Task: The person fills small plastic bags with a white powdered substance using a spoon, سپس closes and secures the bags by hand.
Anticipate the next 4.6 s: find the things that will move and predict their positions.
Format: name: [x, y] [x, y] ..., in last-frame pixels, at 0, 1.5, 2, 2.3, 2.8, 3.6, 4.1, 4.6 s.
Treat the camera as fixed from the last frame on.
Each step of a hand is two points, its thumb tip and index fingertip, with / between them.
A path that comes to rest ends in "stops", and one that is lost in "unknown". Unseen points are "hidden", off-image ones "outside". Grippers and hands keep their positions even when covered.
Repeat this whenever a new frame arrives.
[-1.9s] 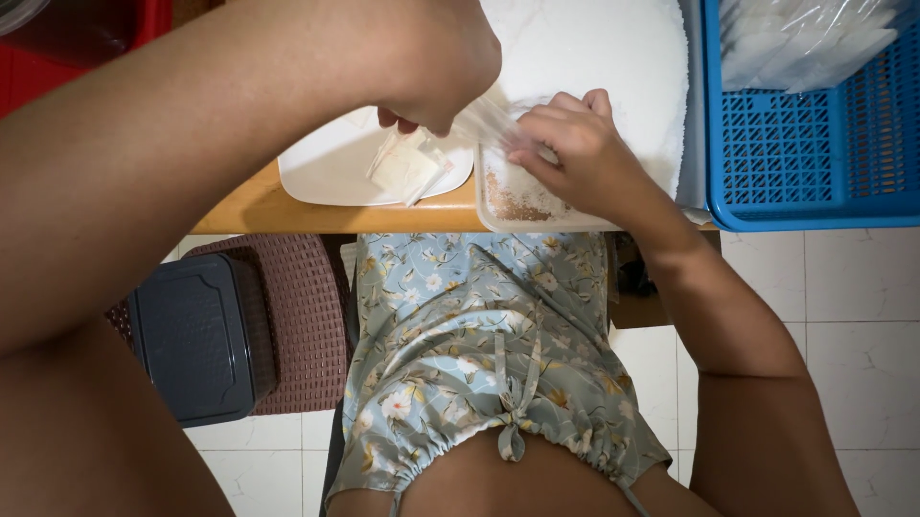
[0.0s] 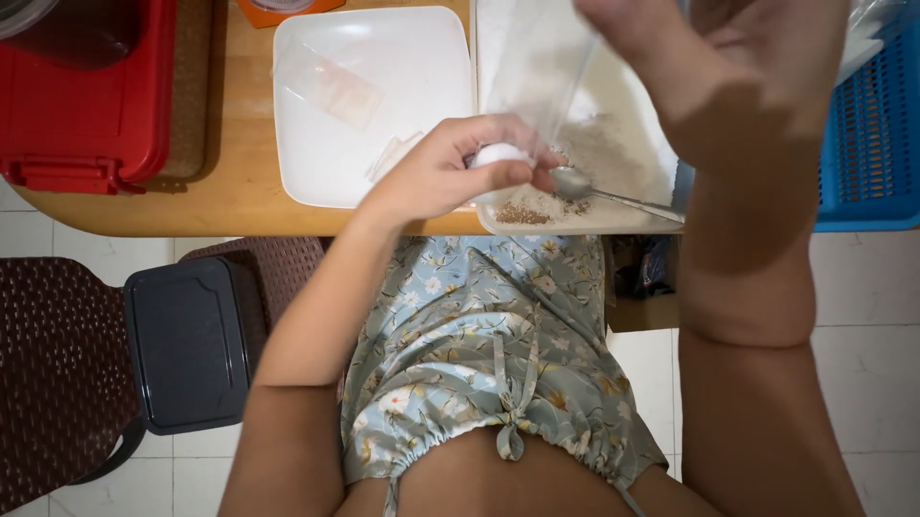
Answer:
clear plastic bag of white powder: [517, 122] [527, 142] [547, 139] [531, 139] [538, 163] [494, 142] [481, 143] [477, 135]
left hand: [530, 177]/[540, 166] [535, 156]/[534, 123] [561, 186]/[555, 123] [543, 163]/[535, 115] [541, 185]/[551, 147] [458, 170]/[458, 170] [434, 168]/[416, 170] [423, 140]/[385, 145]
right hand: outside [530, 194]/[514, 178] [529, 192]/[524, 180] [528, 215]/[526, 203] [547, 223]/[549, 127] [609, 121]/[594, 106] [534, 145]/[542, 150] [512, 151]/[532, 148]

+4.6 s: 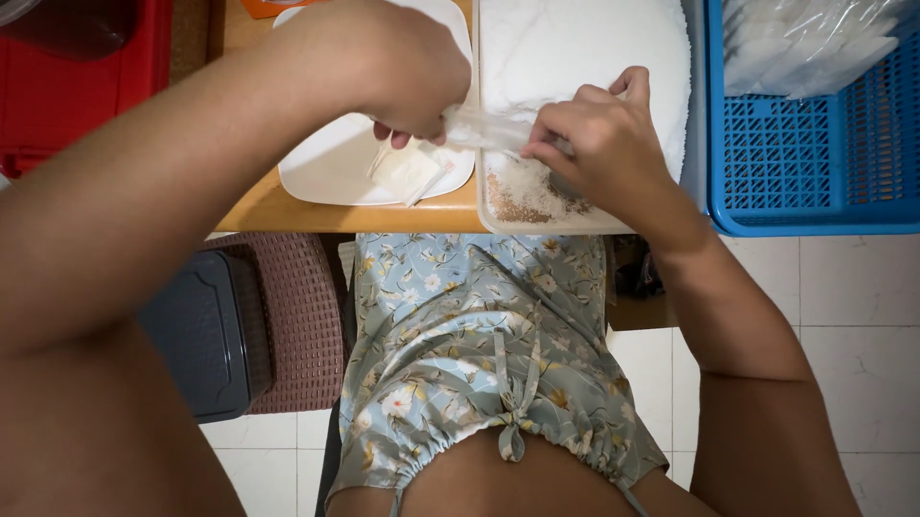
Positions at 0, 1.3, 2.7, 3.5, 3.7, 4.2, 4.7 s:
clear plastic bag of white powder: [482, 131] [489, 128] [449, 124] [543, 130] [515, 137] [512, 124] [522, 126]
left hand: [427, 135]/[388, 141] [422, 134]/[400, 130] [391, 144]/[362, 146] [566, 168]/[587, 160] [518, 111]/[547, 109] [545, 158]/[547, 64] [541, 153]/[542, 89]
right hand: [517, 147]/[537, 145] [506, 159]/[519, 159] [546, 158]/[544, 149] outside/[708, 2] [621, 34]/outside [542, 165]/[541, 146] [539, 167]/[540, 165]

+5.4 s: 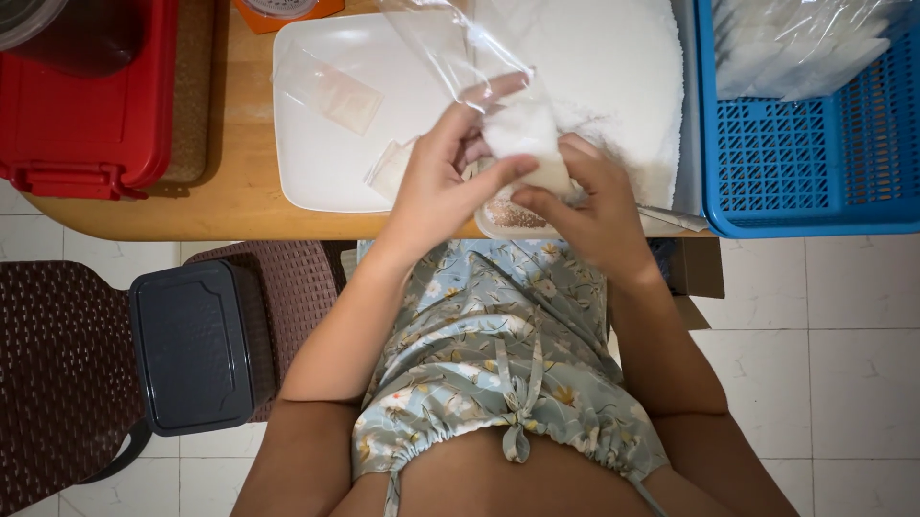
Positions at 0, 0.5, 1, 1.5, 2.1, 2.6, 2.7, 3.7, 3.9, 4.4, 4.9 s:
clear plastic bag of white powder: [517, 129] [517, 126] [517, 131] [526, 142] [534, 164] [506, 141] [506, 134] [480, 126] stops
left hand: [532, 172]/[519, 79] [525, 179]/[498, 67] [520, 162]/[487, 50] [533, 164]/[533, 96] [542, 221]/[557, 162] [497, 172]/[493, 169] [483, 170]/[467, 178] [420, 126]/[399, 119] [428, 125]/[409, 118] [441, 127]/[425, 122] [453, 134]/[441, 129]
right hand: [515, 204]/[528, 185] [542, 190]/[536, 171] [534, 203]/[534, 164] [514, 207]/[516, 192] [554, 92]/[569, 79] [642, 102]/[640, 86] [633, 112]/[630, 93] [521, 142]/[534, 142] [521, 138]/[526, 135] [513, 147]/[530, 149] [509, 151]/[528, 149]

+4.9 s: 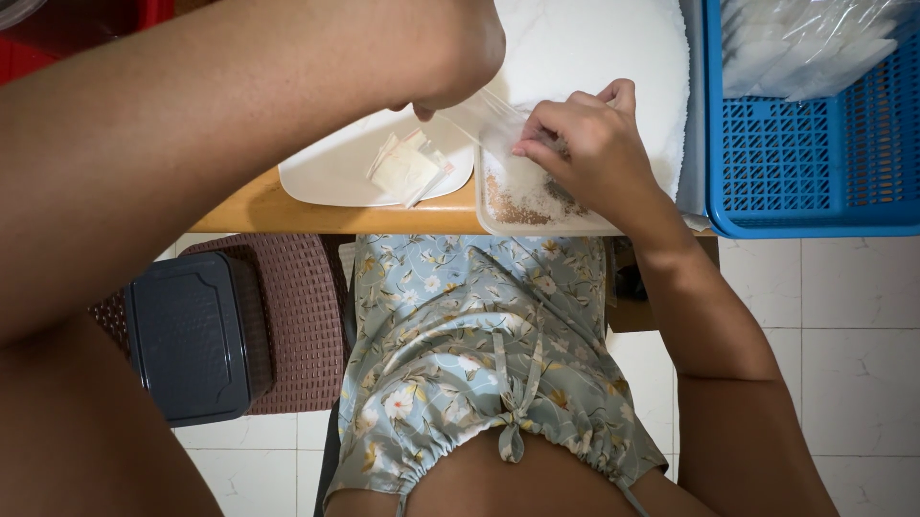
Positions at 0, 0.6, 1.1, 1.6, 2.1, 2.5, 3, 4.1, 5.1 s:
clear plastic bag of white powder: [483, 118] [474, 118] [450, 112] [525, 129] [506, 132] [503, 142] [508, 132] [506, 155] [538, 147]
left hand: [453, 128]/[440, 123] [437, 126]/[429, 120] [414, 151]/[418, 144] [530, 157]/[559, 170] [473, 101]/[527, 59] [522, 149]/[519, 121] [524, 153]/[514, 70] [525, 162]/[524, 111] [546, 181]/[564, 126]
right hand: [510, 146]/[530, 144] [517, 151]/[529, 148] [581, 99]/[575, 90] [575, 139]/outside [531, 164]/[526, 154] [517, 208]/[526, 153] [522, 197]/[526, 146] [528, 220]/[530, 152] [523, 189]/[510, 169]

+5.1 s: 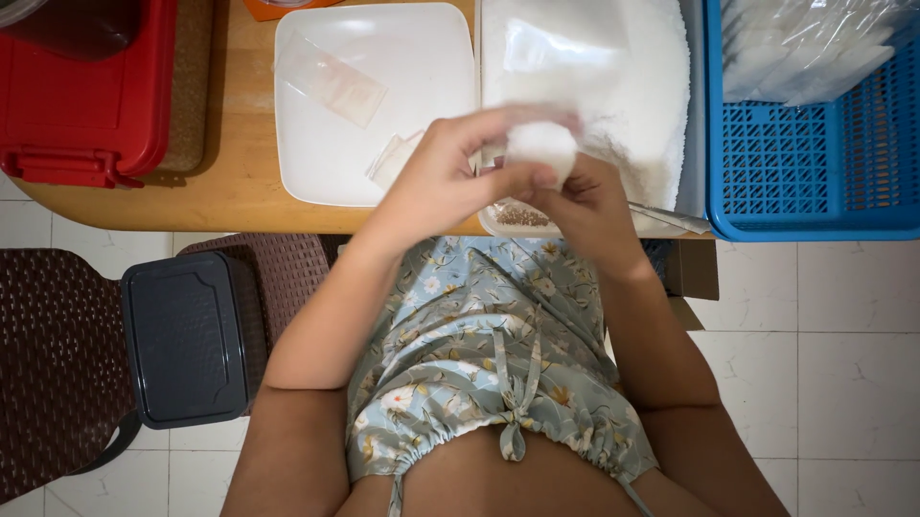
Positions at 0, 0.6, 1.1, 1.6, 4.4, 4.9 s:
clear plastic bag of white powder: [540, 144] [537, 166] [516, 139] [493, 140] [476, 91] [508, 111]
left hand: [549, 177]/[566, 123] [542, 201]/[558, 165] [495, 175]/[495, 154] [451, 162]/[422, 175] unknown
right hand: [524, 186]/[512, 166] [592, 85]/[599, 39] [664, 66]/outside [639, 132]/[640, 33] [531, 148]/[536, 115] unknown

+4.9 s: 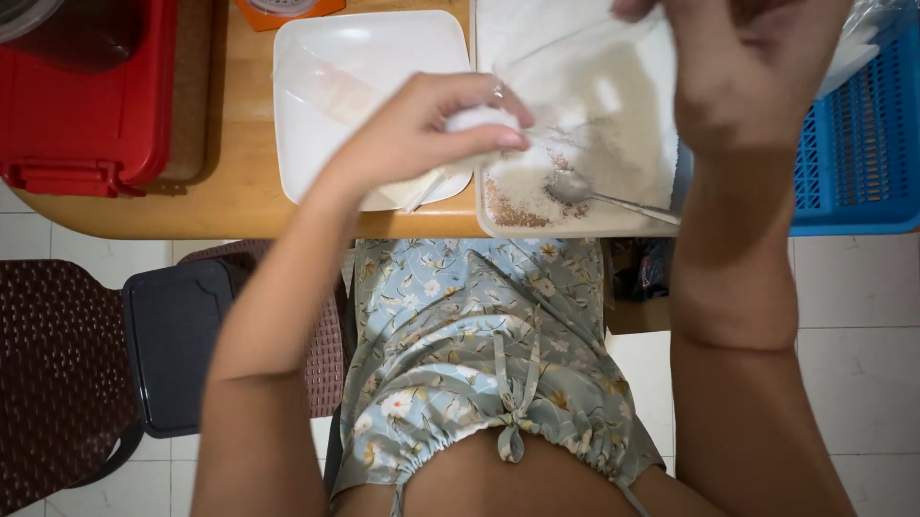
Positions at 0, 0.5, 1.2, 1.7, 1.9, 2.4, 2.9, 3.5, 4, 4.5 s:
clear plastic bag of white powder: [500, 115] [491, 122] [495, 131] [530, 138] [521, 139] [527, 137] [523, 125] [526, 147] [513, 151] [522, 167]
left hand: [513, 134]/[521, 124] [480, 75]/[508, 62] [483, 90]/[507, 54] [527, 146]/[530, 87] [510, 119]/[521, 84] [525, 143]/[527, 104] [519, 154]/[511, 94] [515, 133]/[534, 112] [500, 102]/[537, 111] [533, 154]/[555, 128]

